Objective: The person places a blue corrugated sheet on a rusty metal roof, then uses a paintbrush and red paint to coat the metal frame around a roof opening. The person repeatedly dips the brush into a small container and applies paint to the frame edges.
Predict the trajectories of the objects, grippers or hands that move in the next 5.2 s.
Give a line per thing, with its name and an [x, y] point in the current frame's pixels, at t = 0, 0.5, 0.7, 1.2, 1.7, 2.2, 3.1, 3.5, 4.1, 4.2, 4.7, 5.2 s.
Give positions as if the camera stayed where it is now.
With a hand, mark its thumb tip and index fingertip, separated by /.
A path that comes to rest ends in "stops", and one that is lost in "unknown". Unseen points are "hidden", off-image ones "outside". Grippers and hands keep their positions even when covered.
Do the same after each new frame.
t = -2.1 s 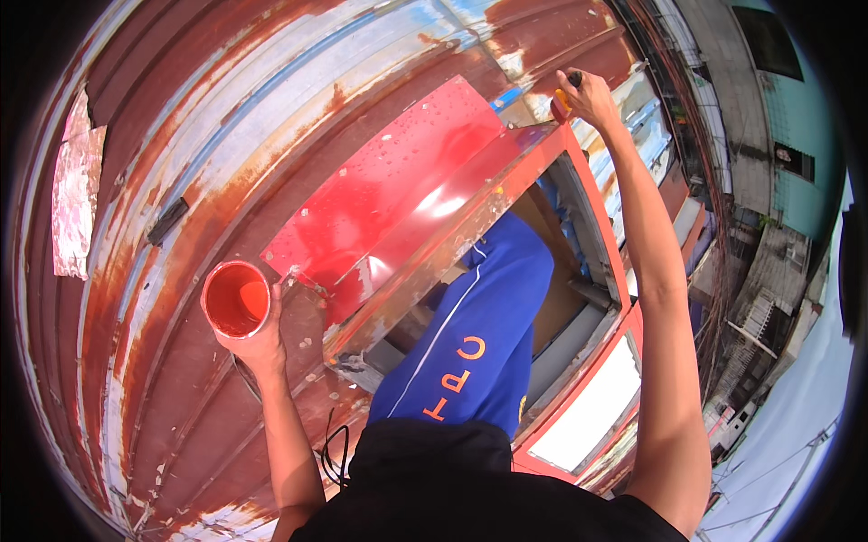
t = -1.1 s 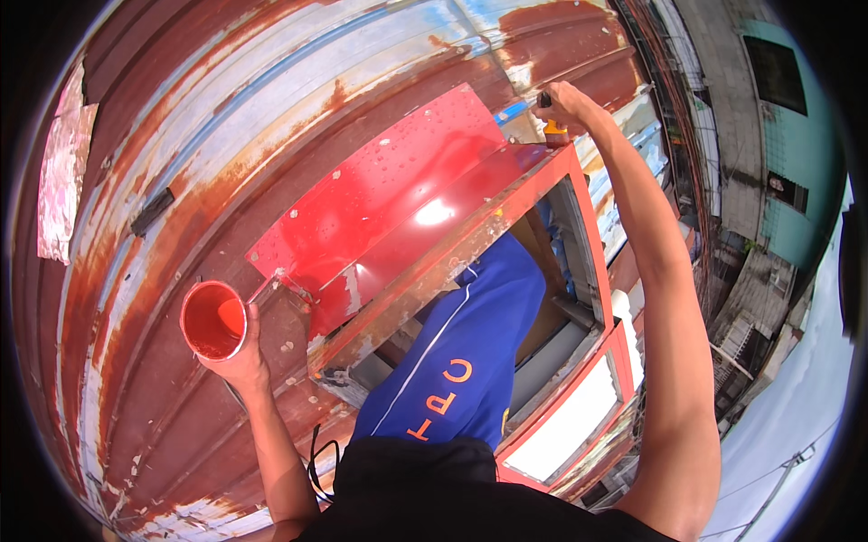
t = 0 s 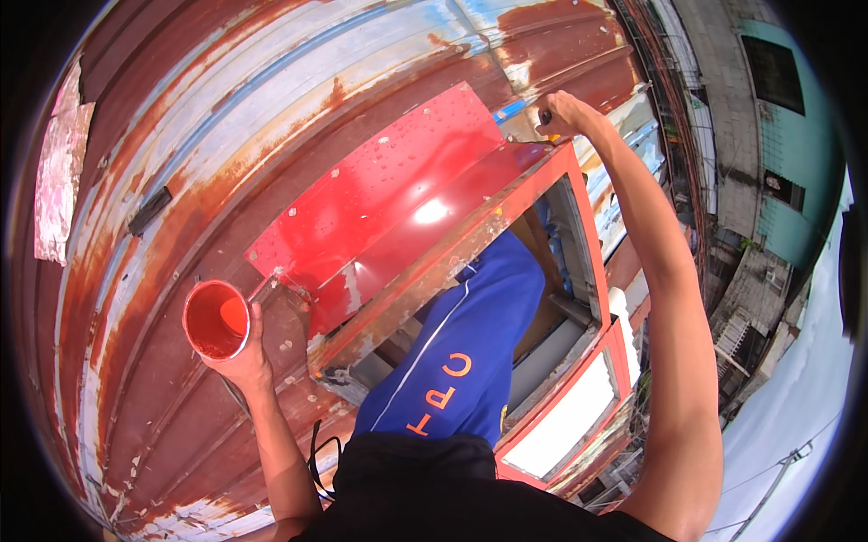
yellow and black paintbrush: [551, 130] [539, 129] [556, 120] [554, 130] [559, 134] [554, 126] [542, 148] [501, 164] [483, 179] [470, 174] [494, 179] [530, 131]
right hand: [540, 128]/[551, 120] [519, 114]/[535, 117] [539, 99]/[555, 107] [536, 117]/[547, 113] [549, 122]/[553, 113] [547, 117]/[553, 111] [535, 128]/[545, 120] [483, 145]/[499, 139] [455, 181]/[491, 168] [438, 154]/[473, 164] [466, 182]/[499, 170] [499, 133]/[529, 137]

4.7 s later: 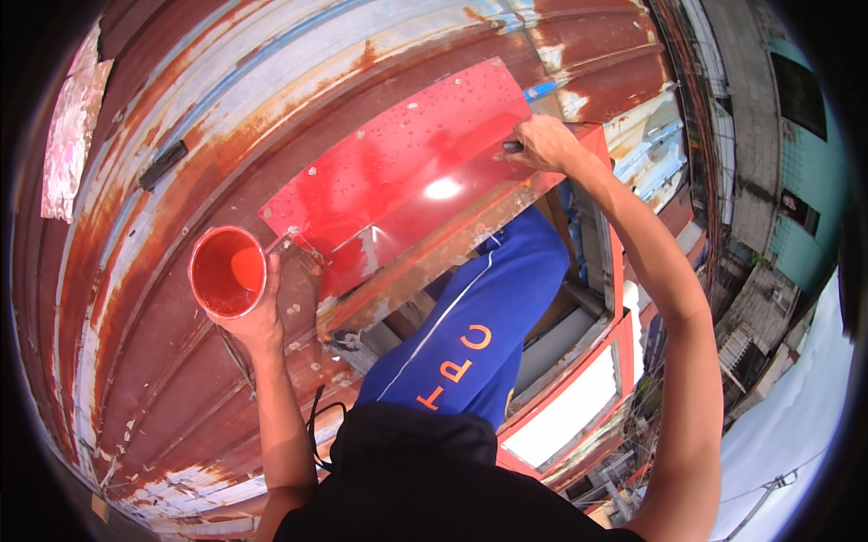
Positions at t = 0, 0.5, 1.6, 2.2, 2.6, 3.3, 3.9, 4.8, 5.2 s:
small red paint cup: [228, 272] [219, 276] [357, 286] [384, 347] [394, 345] [290, 282] [271, 264] [187, 280] [172, 292]
yellow and black paintbrush: [523, 152] [563, 108] [474, 399] [498, 399] [498, 363] [558, 136] [513, 140] [500, 131] [416, 196]
left hand: [272, 258]/[214, 240] [258, 260]/[208, 244] [393, 289]/[342, 241] [426, 342]/[373, 318] [428, 339]/[388, 320] [324, 278]/[259, 250] [312, 255]/[244, 229] [215, 256]/[173, 259] [200, 266]/[159, 273]
right hand: [495, 151]/[529, 143] [531, 107]/[560, 114] [536, 371]/[484, 375] [595, 371]/[528, 384] [602, 341]/[559, 356] [571, 110]/[561, 124] [489, 120]/[510, 127] [475, 128]/[497, 131] [399, 167]/[418, 181]

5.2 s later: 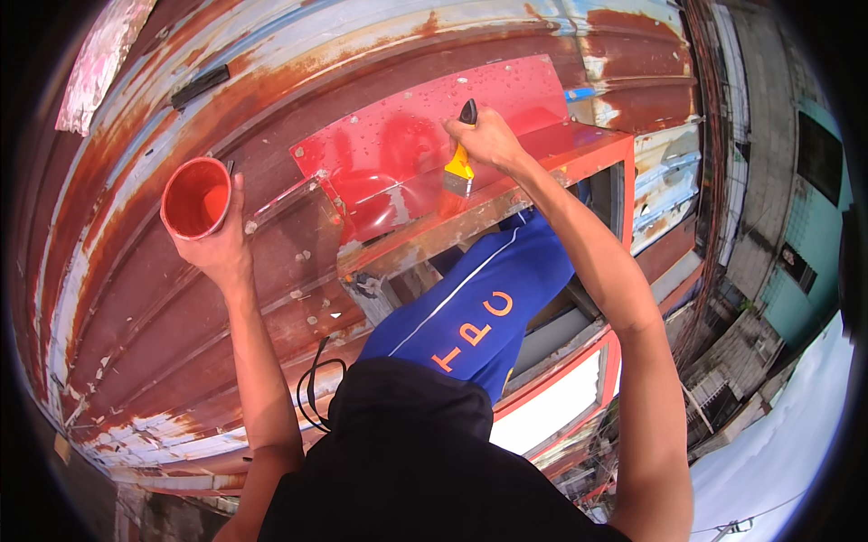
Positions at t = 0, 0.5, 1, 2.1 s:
small red paint cup: [197, 198] [213, 195] [213, 195] [224, 189]
yellow and black paintbrush: [460, 159] [456, 167] [536, 137] [401, 200]
left hand: [237, 176]/[188, 175] [250, 175]/[204, 172] [252, 177]/[203, 174] [249, 173]/[216, 175]
right hand: [451, 128]/[464, 146] [440, 160]/[461, 161] [517, 108]/[530, 124] [386, 162]/[407, 186]

